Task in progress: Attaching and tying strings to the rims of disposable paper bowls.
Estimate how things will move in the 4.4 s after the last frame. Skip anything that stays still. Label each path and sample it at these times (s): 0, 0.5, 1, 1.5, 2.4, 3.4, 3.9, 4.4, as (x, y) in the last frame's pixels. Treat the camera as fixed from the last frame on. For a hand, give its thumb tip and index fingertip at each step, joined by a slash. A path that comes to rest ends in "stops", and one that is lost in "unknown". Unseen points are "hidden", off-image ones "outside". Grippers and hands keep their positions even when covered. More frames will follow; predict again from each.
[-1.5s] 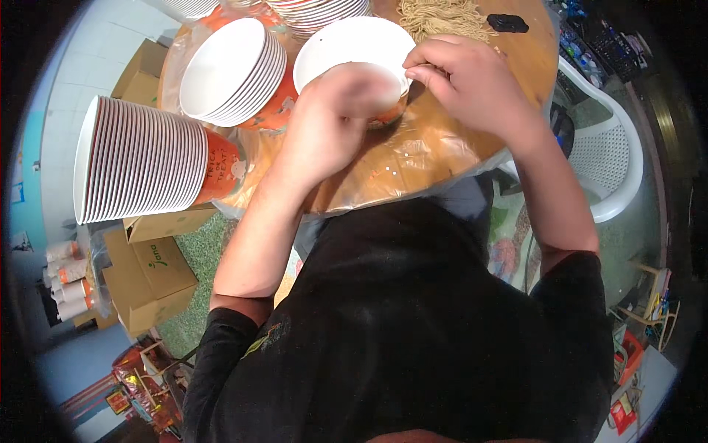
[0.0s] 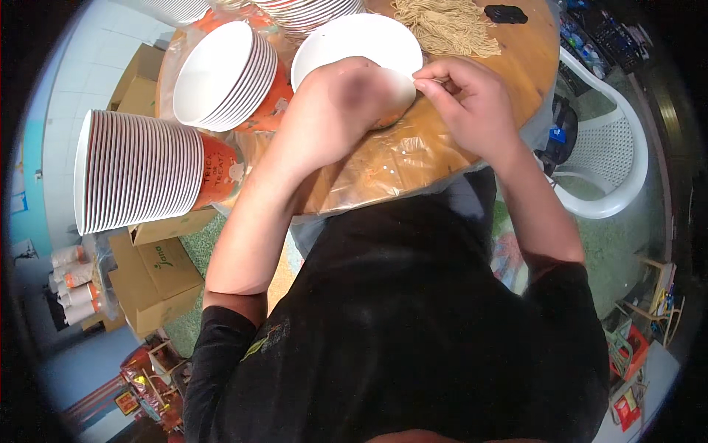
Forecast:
tan twine string: (413, 78) (407, 89) (409, 100) (403, 92) (389, 86) (388, 86) (390, 84) (385, 81)
left hand: (391, 98)/(391, 89) (398, 99)/(401, 81) (397, 104)/(399, 94) (399, 96)/(397, 91) (375, 87)/(375, 86) (377, 92)/(376, 79) (382, 97)/(379, 90) (367, 109)/(366, 99)
right hand: (420, 84)/(418, 76) (418, 85)/(418, 80) (428, 78)/(426, 70) (410, 89)/(409, 78) (398, 105)/(405, 98) (396, 88)/(390, 94) (396, 83)/(390, 81) (411, 61)/(409, 55)

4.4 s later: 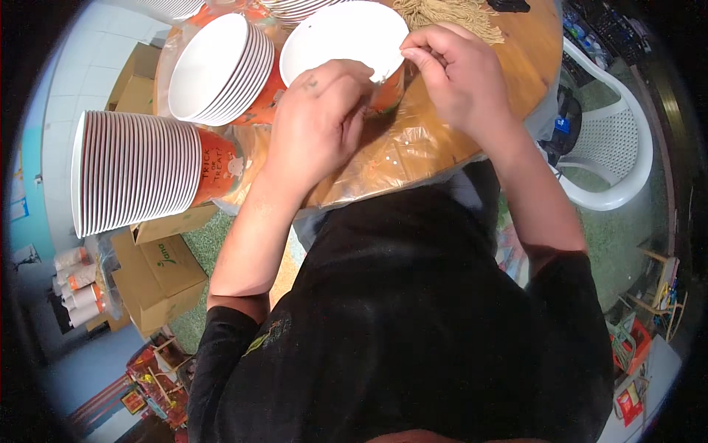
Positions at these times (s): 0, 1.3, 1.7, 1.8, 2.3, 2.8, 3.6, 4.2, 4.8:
left hand: (368, 98)/(368, 88) (385, 70)/(380, 76) (385, 66)/(386, 63) (383, 63)/(385, 61) (377, 71)/(396, 55) (379, 76)/(392, 49) (375, 75)/(376, 74) (375, 71)/(375, 63) (376, 69)/(378, 62)
right hand: (414, 48)/(411, 42) (397, 96)/(393, 91) (392, 84)/(389, 87) (392, 80)/(389, 86) (392, 81)/(387, 86) (394, 78)/(391, 82) (392, 79)/(394, 65) (392, 71)/(383, 67) (394, 75)/(395, 70)

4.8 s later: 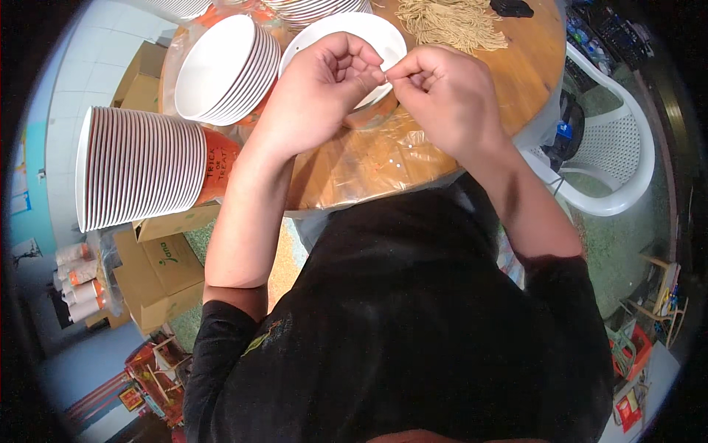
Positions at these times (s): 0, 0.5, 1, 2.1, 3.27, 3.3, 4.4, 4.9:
orange paper bowl with white inside: (344, 49) (345, 49) (341, 52) (365, 52) (374, 88) (376, 90) (363, 88) (363, 88)
tan twine string: (386, 73) (394, 78) (407, 103) (400, 125) (449, 44) (449, 46) (423, 79) (390, 78)
left hand: (380, 73)/(382, 66) (383, 77)/(390, 77) (380, 71)/(372, 78) (396, 117)/(396, 109) (358, 133)/(339, 103) (353, 131)/(338, 98) (427, 167)/(407, 112) (395, 129)/(414, 110)
right hand: (397, 79)/(398, 74) (397, 80)/(413, 79) (432, 118)/(446, 113) (420, 161)/(415, 157) (511, 20)/(508, 10) (507, 21)/(506, 13) (479, 72)/(458, 85) (479, 78)/(482, 57)

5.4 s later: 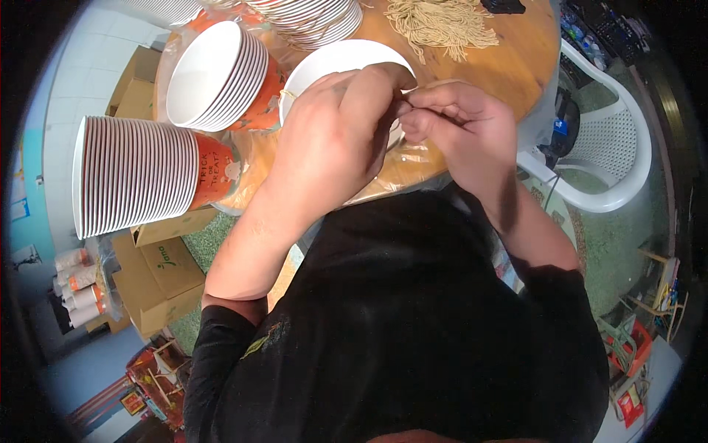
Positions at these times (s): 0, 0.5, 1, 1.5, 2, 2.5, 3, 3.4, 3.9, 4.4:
orange paper bowl with white inside: (347, 78) (347, 78) (333, 71) (339, 70) (340, 68) (337, 67) (336, 67) (339, 69) (341, 74) (327, 78)
tan twine string: (407, 91) (402, 59) (343, 41) (334, 41) (335, 42) (339, 40) (338, 41) (331, 43) (376, 78) (381, 99)
left hand: (397, 112)/(399, 87) (407, 79)/(378, 37) (384, 119)/(375, 99) (390, 127)/(406, 98) (397, 108)/(394, 99) (377, 100)/(378, 92) (377, 105)/(381, 100) (381, 107)/(379, 108) (377, 103)/(373, 98) (378, 83)/(369, 88)
right hand: (408, 117)/(401, 96) outside/(415, 1) (410, 112)/(406, 114) (407, 120)/(404, 123) (411, 114)/(406, 116) (402, 118)/(401, 120) (397, 114)/(395, 118) (411, 95)/(406, 91) (396, 61)/(395, 55) (389, 85)/(399, 74)

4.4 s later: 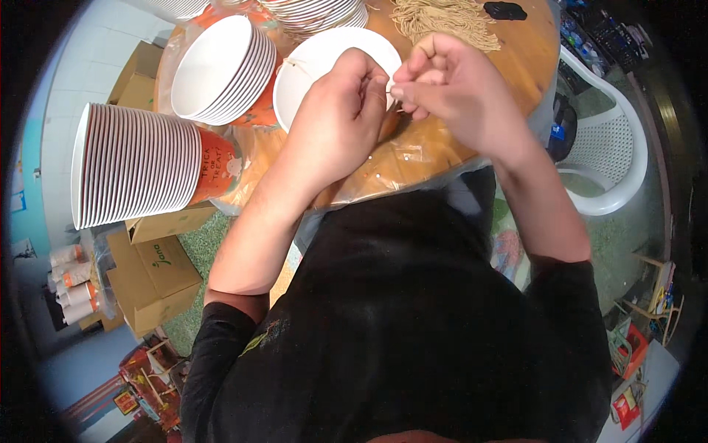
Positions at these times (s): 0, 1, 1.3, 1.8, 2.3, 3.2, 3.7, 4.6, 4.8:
orange paper bowl with white inside: (336, 75) (352, 72) (352, 72) (347, 68) (361, 74) (362, 70) (330, 73) (341, 84) (340, 83)
tan twine string: (389, 97) (415, 94) (411, 102) (386, 95) (378, 85) (375, 84) (393, 67) (403, 91) (404, 96)
left hand: (386, 82)/(377, 86) (406, 114)/(401, 103) (400, 113)/(395, 108) (394, 103)/(395, 103) (373, 72)/(361, 48) (366, 71)/(359, 44) (411, 74)/(419, 51) (394, 111)/(402, 78) (399, 112)/(403, 84)
right hand: (398, 84)/(408, 74) (414, 101)/(423, 86) (420, 107)/(429, 94) (415, 116)/(424, 104) (409, 115)/(412, 115) (401, 92)/(393, 84) (401, 93)/(394, 99) (421, 95)/(410, 102) (416, 112)/(412, 110)

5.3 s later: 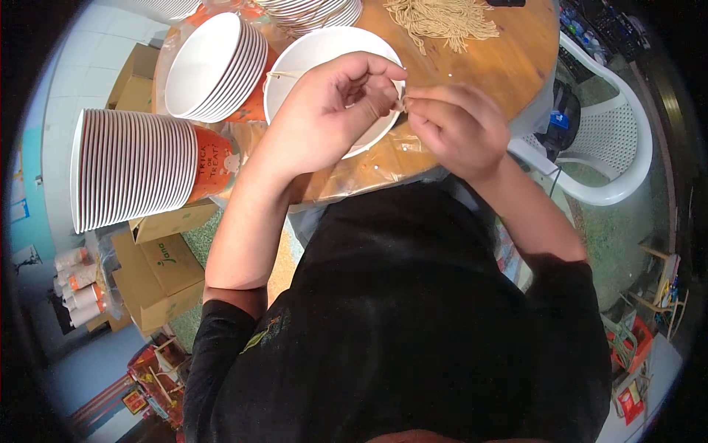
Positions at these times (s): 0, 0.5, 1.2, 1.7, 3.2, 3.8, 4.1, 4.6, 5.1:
orange paper bowl with white inside: (334, 78) (334, 81) (344, 98) (403, 69) outside outside stops
tan twine string: (398, 102) (399, 105) (414, 108) (355, 69) hidden hidden hidden hidden hidden
orange paper bowl with white inside: (204, 64) (204, 64) (204, 64) (204, 64) (204, 64) (203, 62) (209, 60) (160, 48) (317, 100)
left hand: (389, 102)/(404, 76) (396, 97)/(401, 97) (372, 170)/(374, 128) (355, 111)/(325, 113) (279, 122)/(243, 118) (266, 94)/(195, 104) (263, 91)/(194, 104) (263, 90)/(196, 92) (358, 208)/(244, 98)
right hand: (410, 115)/(412, 103) (408, 106)/(416, 103) (431, 114)/(439, 111) (441, 172)/(467, 48) outside (228, 85)/(229, 72) (221, 86)/(228, 82) (176, 39)/(184, 20) (389, 166)/(410, 65)

